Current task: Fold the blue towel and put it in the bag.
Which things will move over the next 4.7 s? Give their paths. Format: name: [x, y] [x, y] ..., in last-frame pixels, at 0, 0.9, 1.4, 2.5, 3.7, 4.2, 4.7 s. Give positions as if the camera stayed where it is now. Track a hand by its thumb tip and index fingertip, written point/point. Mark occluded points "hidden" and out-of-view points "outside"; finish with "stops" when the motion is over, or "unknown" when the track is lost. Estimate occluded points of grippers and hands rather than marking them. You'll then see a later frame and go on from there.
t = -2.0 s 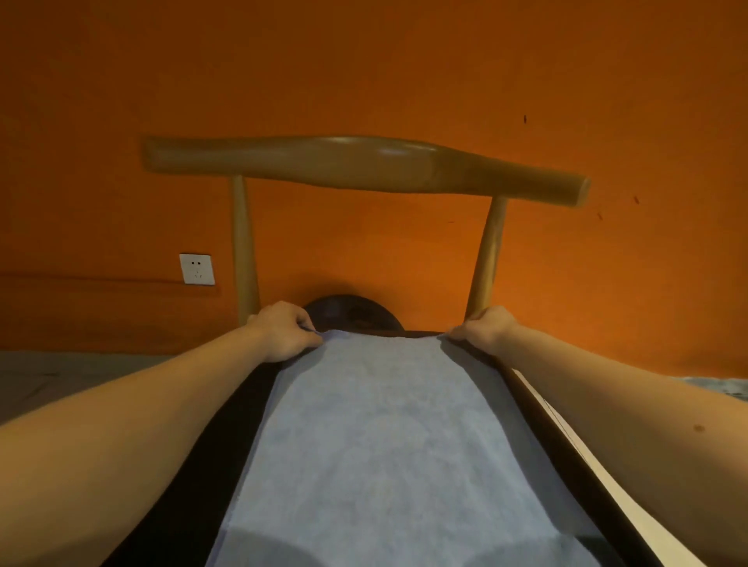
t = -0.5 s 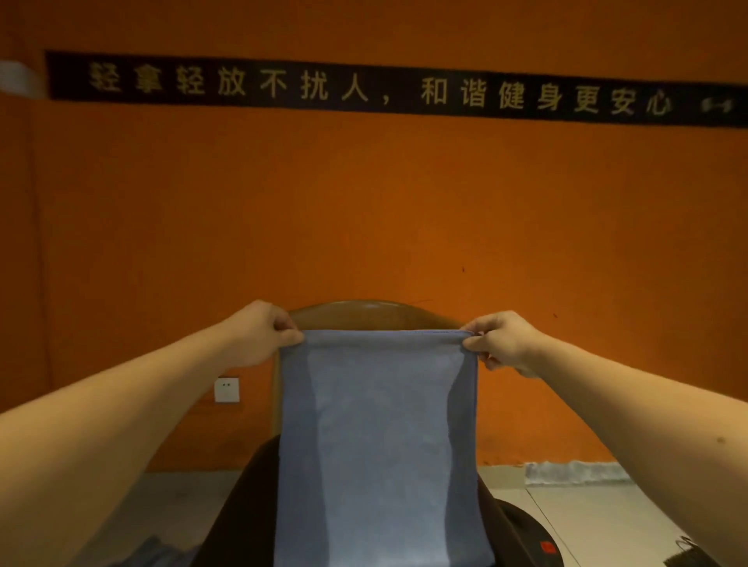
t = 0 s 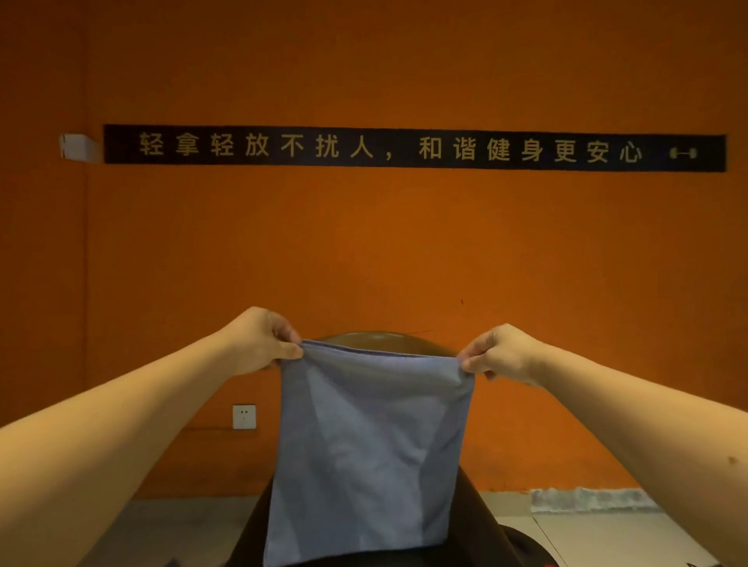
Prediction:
blue towel: [368, 450] [334, 515] [332, 505] [342, 515] [352, 473] [369, 449] [374, 411]
left hand: [300, 351]/[296, 350] [345, 346]/[338, 344] [354, 342]/[349, 339] [309, 331]/[306, 330] [265, 358]/[264, 342] [296, 355]/[288, 358] [303, 396]/[303, 397]
right hand: [464, 364]/[461, 368] [398, 458]/[383, 459] [301, 526]/[343, 528] [385, 504]/[382, 514] [453, 357]/[441, 349] [441, 347]/[442, 351] [444, 377]/[445, 387]

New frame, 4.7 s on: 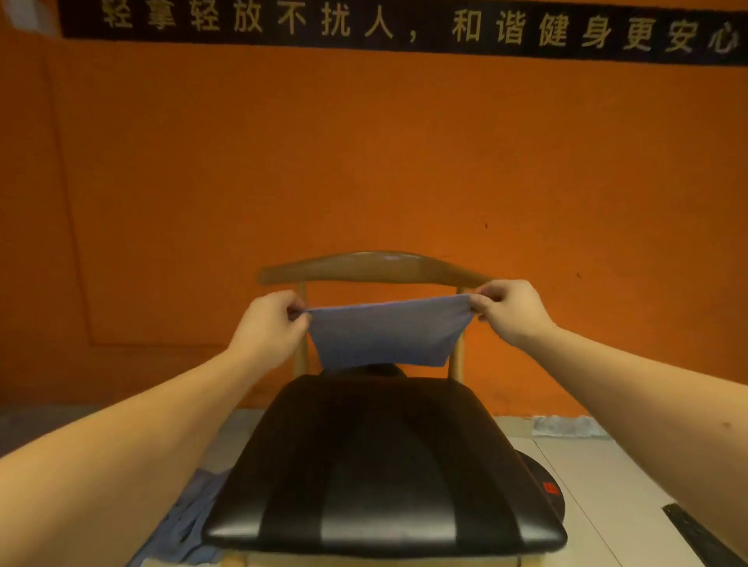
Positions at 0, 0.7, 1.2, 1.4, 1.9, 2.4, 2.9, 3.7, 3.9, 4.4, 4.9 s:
blue towel: [388, 333] [387, 457] [383, 462] [383, 462] [383, 462] [383, 462] [380, 467] [378, 444] stops
left hand: [306, 313]/[306, 315] [315, 493]/[291, 495] [352, 396]/[345, 386] [348, 398]/[335, 385] [369, 452]/[369, 417] [333, 554]/[347, 484] [293, 534]/[316, 514] [316, 397]/[307, 411] [315, 396]/[307, 408] [304, 403]/[280, 396] [297, 437]/[284, 431]
right hand: [473, 298]/[474, 310] [460, 450]/[477, 472] [404, 385]/[411, 383] [403, 394]/[421, 386] [421, 422]/[432, 394] [456, 560]/[446, 485] [483, 545]/[461, 521] [437, 405]/[451, 419] [432, 405]/[451, 405] [450, 398]/[469, 392] [457, 454]/[457, 461]

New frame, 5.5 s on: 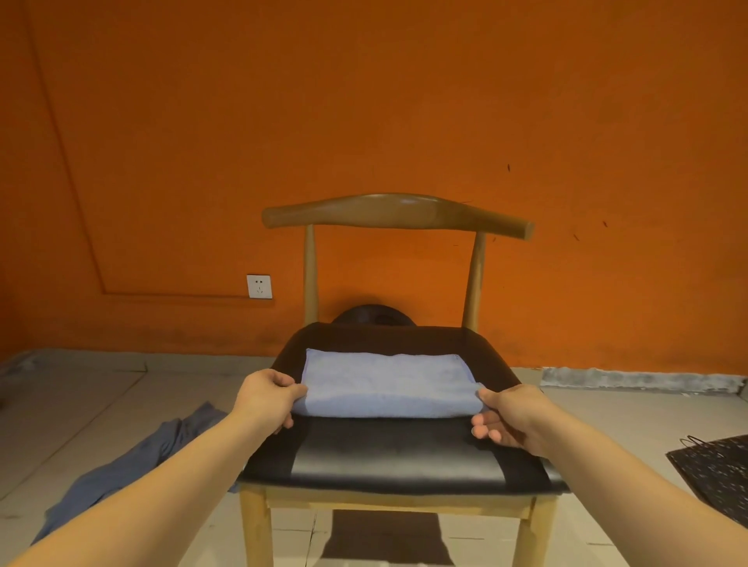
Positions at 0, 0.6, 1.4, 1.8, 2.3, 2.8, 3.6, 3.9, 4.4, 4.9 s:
blue towel: [390, 386] [386, 383] [386, 383] [403, 389] [433, 399] [470, 460] [434, 408] [404, 386] [407, 389] [405, 399]
left hand: [302, 385]/[294, 389] [371, 384]/[359, 368] [364, 378]/[331, 356] [376, 372]/[350, 352] [485, 517]/[479, 418] [465, 515]/[469, 477] [400, 364]/[394, 368] [378, 352]/[366, 357] [388, 356]/[383, 350] [396, 373]/[385, 367]
right hand: [481, 392]/[479, 418] [380, 382]/[390, 361] [412, 369]/[421, 354] [434, 355]/[435, 354] [479, 387]/[490, 388] [513, 465]/[530, 478] [458, 372]/[451, 367] [428, 342]/[447, 361] [427, 351]/[440, 354] [416, 370]/[418, 374]

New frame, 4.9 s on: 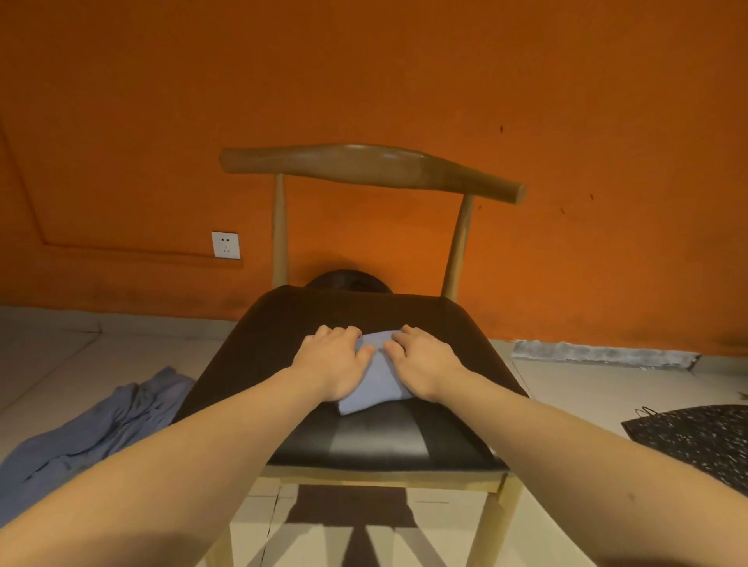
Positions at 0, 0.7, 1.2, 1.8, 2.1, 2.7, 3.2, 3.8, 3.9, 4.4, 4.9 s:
blue towel: [378, 372] [365, 404] [213, 446] outside outside outside outside outside outside outside outside
left hand: [369, 342]/[358, 335] [356, 413]/[319, 393] [157, 417]/[124, 429] outside outside outside outside outside outside outside outside
right hand: [391, 340]/[393, 344] [391, 414]/[406, 408] [241, 470]/[262, 430] outside outside outside outside outside outside outside outside

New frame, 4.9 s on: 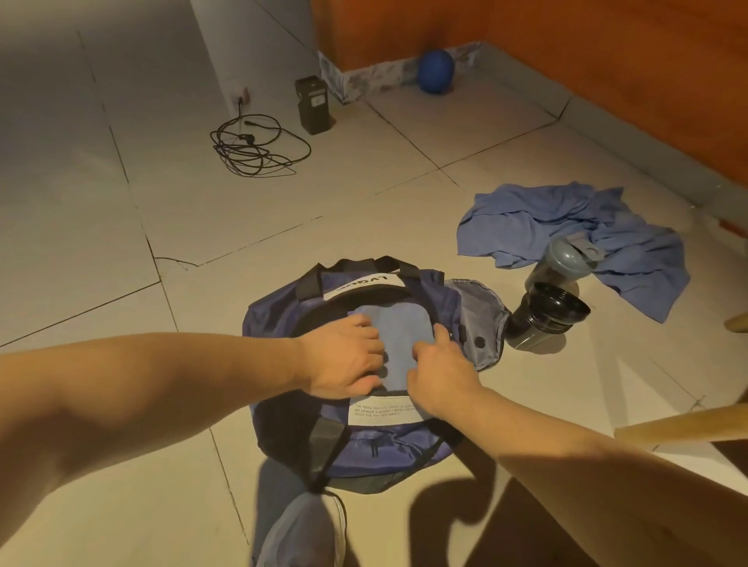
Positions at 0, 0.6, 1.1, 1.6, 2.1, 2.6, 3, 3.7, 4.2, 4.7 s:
blue towel: [517, 223] [517, 223] [517, 223] [517, 223] [517, 223] [517, 223] [515, 219] [522, 182] [510, 175] [581, 35]
navy duffel bag: [356, 376] [354, 375] [367, 351] stops
left hand: [383, 378]/[372, 370] [367, 381]/[365, 371] [424, 357]/[433, 344] [689, 333]/[638, 338] [518, 217]/[510, 221] [471, 249]/[469, 245] [478, 234]/[467, 232] [553, 83]/[562, 70] [538, 44]/[545, 29] outside
right hand: [412, 368]/[416, 356] [434, 375]/[434, 372] [517, 358]/[511, 355] outside [620, 231]/[609, 230] [513, 252]/[509, 242] [507, 243]/[505, 233] [585, 119]/[580, 123] [553, 126]/[550, 138] outside

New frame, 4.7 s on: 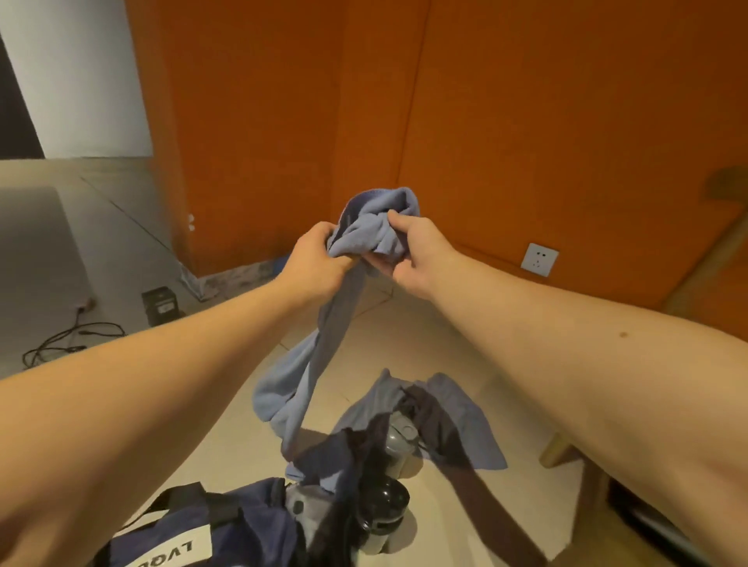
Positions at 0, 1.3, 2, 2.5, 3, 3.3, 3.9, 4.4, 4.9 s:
blue towel: [351, 275] outside outside outside outside outside outside outside outside
left hand: [353, 254]/[346, 240] outside outside outside outside outside [746, 343]/[723, 350] outside/[735, 345] outside
right hand: [385, 214]/[379, 220] outside outside unknown

